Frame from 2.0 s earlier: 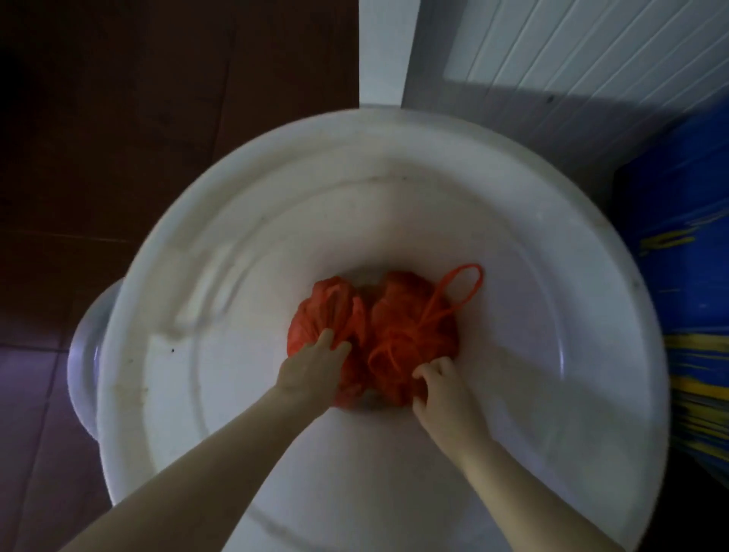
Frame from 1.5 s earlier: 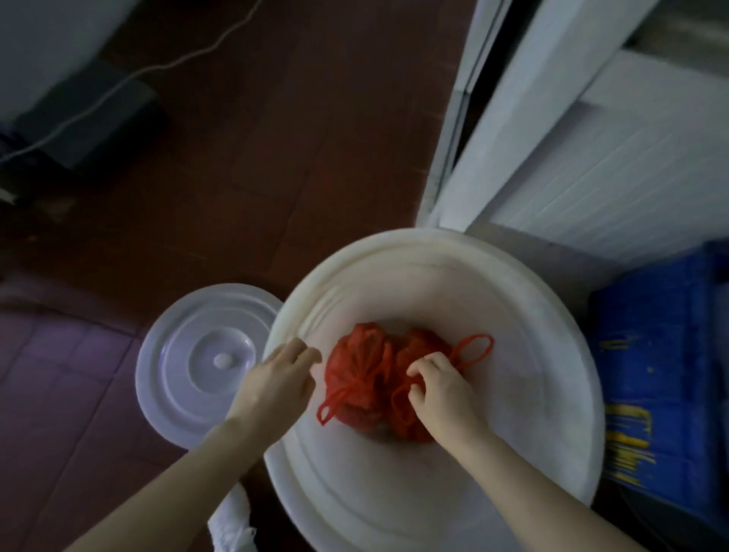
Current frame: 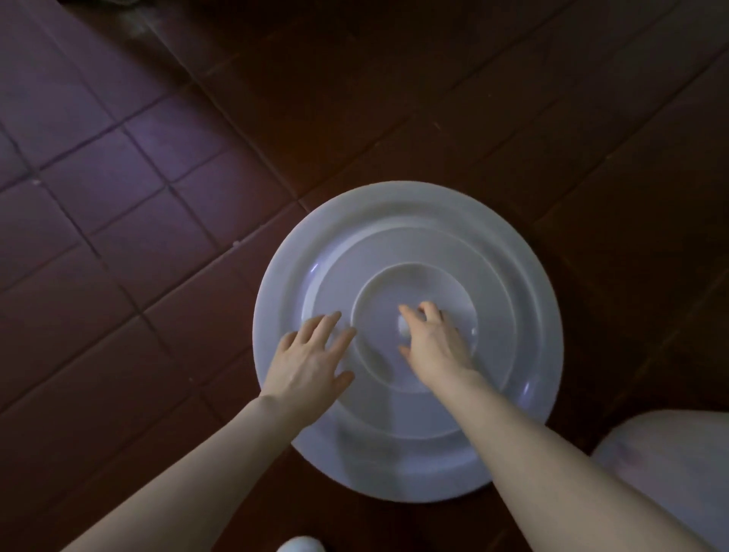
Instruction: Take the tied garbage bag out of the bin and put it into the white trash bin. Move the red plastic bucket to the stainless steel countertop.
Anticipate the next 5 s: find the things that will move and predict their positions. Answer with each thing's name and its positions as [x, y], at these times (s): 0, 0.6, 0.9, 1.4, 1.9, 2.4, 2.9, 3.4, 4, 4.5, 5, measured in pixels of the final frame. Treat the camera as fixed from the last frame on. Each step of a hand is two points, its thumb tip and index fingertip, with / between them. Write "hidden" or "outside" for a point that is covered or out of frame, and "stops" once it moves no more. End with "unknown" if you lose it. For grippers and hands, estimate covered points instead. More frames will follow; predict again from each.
round white bin lid: [408, 338] [427, 326] hidden hidden hidden hidden hidden hidden hidden hidden hidden
left hand: [355, 368]/[354, 320] [290, 396]/[299, 340] unknown
right hand: [399, 340]/[401, 306] [431, 308]/[418, 286] unknown

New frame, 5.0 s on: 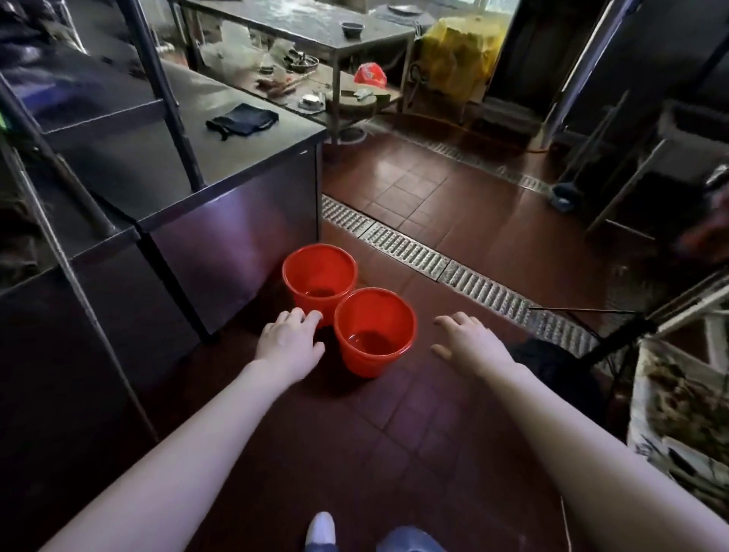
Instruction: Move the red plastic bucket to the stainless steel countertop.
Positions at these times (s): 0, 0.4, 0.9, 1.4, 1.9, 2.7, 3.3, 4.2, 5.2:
red plastic bucket: [375, 330] [375, 330] [375, 330] [376, 334] [403, 293] [410, 104] [311, 19] [206, 32] [157, 39]
left hand: [322, 338]/[319, 312] [346, 304]/[341, 290] [350, 317]/[344, 308] [342, 322]/[342, 311] [365, 272]/[367, 263] [373, 88]/[372, 74] [279, 9]/outside [208, 32]/[198, 18] [182, 28]/[172, 22]
right hand: [430, 347]/[434, 318] [420, 298]/[424, 287] [403, 311]/[407, 305] [414, 322]/[408, 316] [444, 287]/[439, 276] [451, 91]/[446, 76] [346, 4]/outside [206, 8]/outside [111, 9]/[100, 6]

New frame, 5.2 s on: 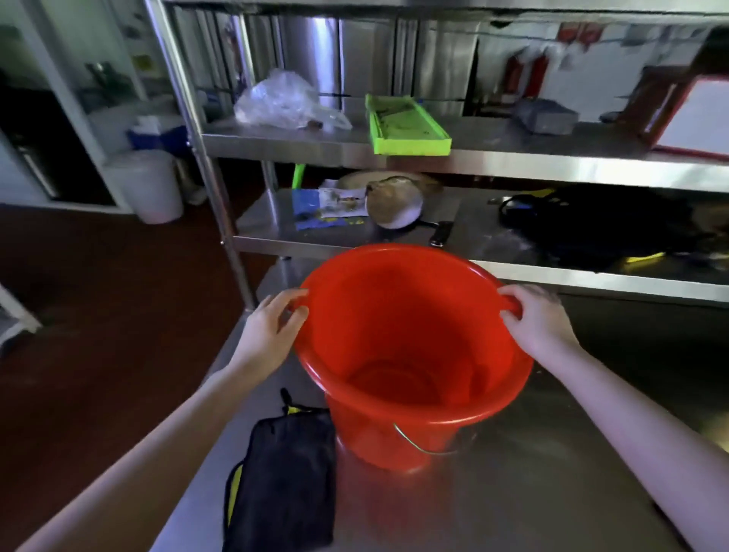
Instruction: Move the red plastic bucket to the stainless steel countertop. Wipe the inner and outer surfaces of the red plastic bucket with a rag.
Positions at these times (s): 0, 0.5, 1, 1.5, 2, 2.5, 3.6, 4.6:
red plastic bucket: [410, 347] [408, 342] [408, 342] [408, 342] [408, 342] [408, 342] [398, 339] [391, 327]
dark gray and yellow rag: [285, 480] [285, 480] [283, 473] [274, 466] [275, 498] [394, 447] [430, 422] [406, 404]
left hand: [304, 309]/[309, 292] [248, 451]/[245, 416] outside/[252, 506] [234, 521]/[235, 510] [229, 405]/[227, 394] [349, 353]/[356, 327] [325, 375]/[331, 355] [342, 372]/[341, 362]
right hand: [503, 311]/[497, 293] [254, 386]/[241, 369] [281, 546]/[273, 489] [272, 508]/[276, 492] [235, 436]/[264, 442] [393, 355]/[401, 330] [424, 371]/[440, 392] [394, 364]/[404, 389]

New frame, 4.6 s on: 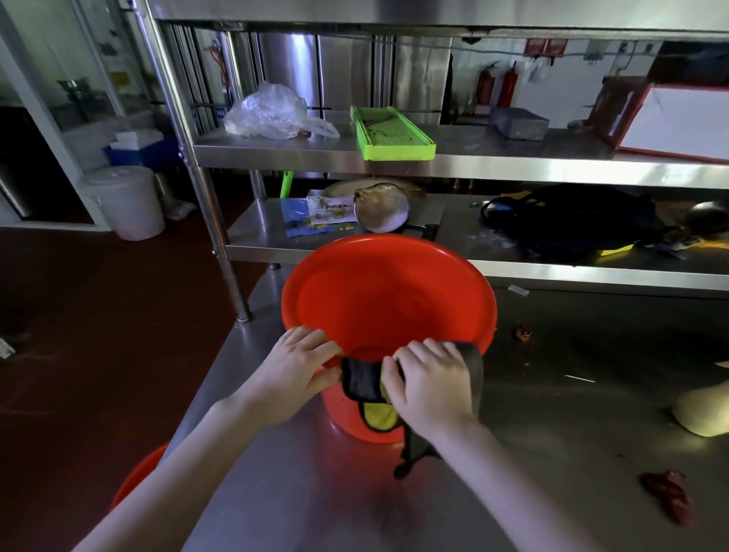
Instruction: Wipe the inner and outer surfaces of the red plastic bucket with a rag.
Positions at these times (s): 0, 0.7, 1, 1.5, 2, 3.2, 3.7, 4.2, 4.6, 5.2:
red plastic bucket: [387, 324] [382, 327] [373, 331] [370, 333] [374, 326] [359, 333] [350, 329] [342, 331] [348, 325] [347, 324]
dark gray and yellow rag: [408, 393] [394, 401] [459, 348] [445, 360] [388, 395] [427, 363] [434, 343] [413, 369] [371, 395] [381, 397]
left hand: [345, 365]/[342, 357] [343, 385]/[339, 368] [354, 382]/[348, 366] [314, 368]/[321, 345] [314, 373]/[322, 353] [310, 370]/[307, 362] [340, 392]/[331, 380] [286, 376]/[284, 353] [314, 379]/[298, 374] [326, 390]/[309, 385]
right hand: [394, 355]/[404, 379] [372, 365]/[383, 393] [457, 322]/[460, 341] [435, 332]/[442, 352] [372, 357]/[382, 388] [422, 332]/[426, 358] [432, 321]/[437, 342] [405, 340]/[409, 359] [356, 355]/[360, 382] [369, 367]/[372, 389]

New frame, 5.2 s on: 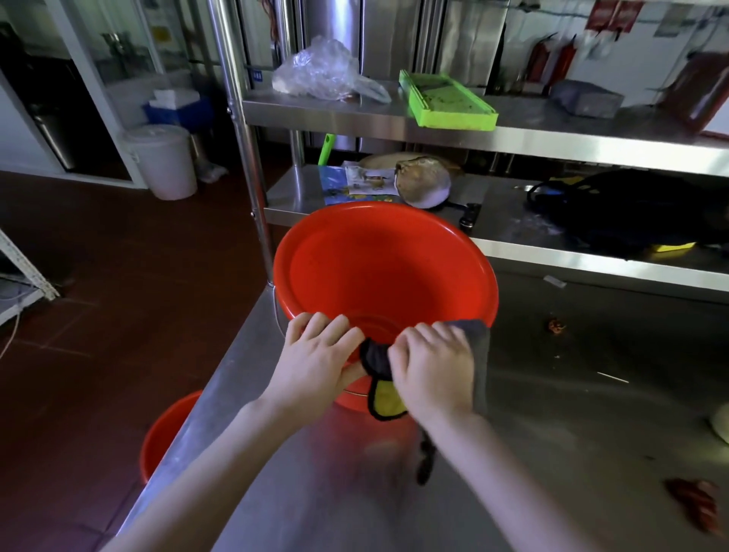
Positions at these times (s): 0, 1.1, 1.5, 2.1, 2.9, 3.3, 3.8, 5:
red plastic bucket: [385, 296] [362, 305] [360, 305] [336, 322] [349, 322] [368, 309] [363, 295] [373, 305]
dark gray and yellow rag: [419, 370] [450, 330] [375, 392] [319, 422] [335, 403] [350, 378] [355, 335] [307, 381]
left hand: [365, 356]/[347, 351] [341, 364]/[334, 351] [300, 381]/[300, 323] [244, 387]/[232, 336] [273, 377]/[260, 336] [288, 380]/[266, 346] [289, 381]/[263, 348] [286, 403]/[261, 359]
right hand: [409, 339]/[409, 361] [450, 304]/[454, 324] [319, 411]/[348, 394] [308, 452]/[308, 441] [317, 429]/[324, 391] [325, 377]/[341, 347] [331, 328]/[344, 307] [292, 378]/[300, 348]

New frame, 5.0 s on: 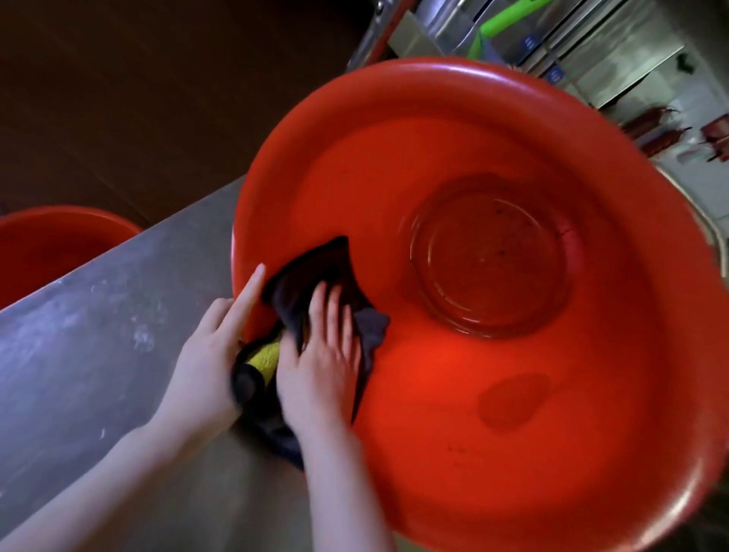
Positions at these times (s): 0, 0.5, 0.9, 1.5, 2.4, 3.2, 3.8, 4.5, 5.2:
red plastic bucket: [484, 302] [477, 300] [476, 303] [479, 300] [494, 318] [498, 319] [483, 303] [483, 299] [480, 296]
dark gray and yellow rag: [310, 341] [372, 308] [368, 301] [328, 362] [400, 328] [401, 325] [395, 346] [331, 357] [394, 318]
left hand: [257, 356]/[264, 270] [283, 350]/[262, 266] [282, 350]/[262, 265] [239, 312]/[260, 247] [296, 346]/[303, 296] [294, 275]/[309, 213] [269, 309]/[235, 235] [271, 337]/[225, 264] [259, 270]/[282, 259]
right hand: [289, 325]/[324, 282] [365, 284]/[396, 264] [360, 272]/[392, 254] [310, 363]/[320, 301] [389, 297]/[414, 284] [395, 290]/[416, 281] [377, 311]/[402, 293] [316, 323]/[351, 294] [386, 284]/[404, 269]

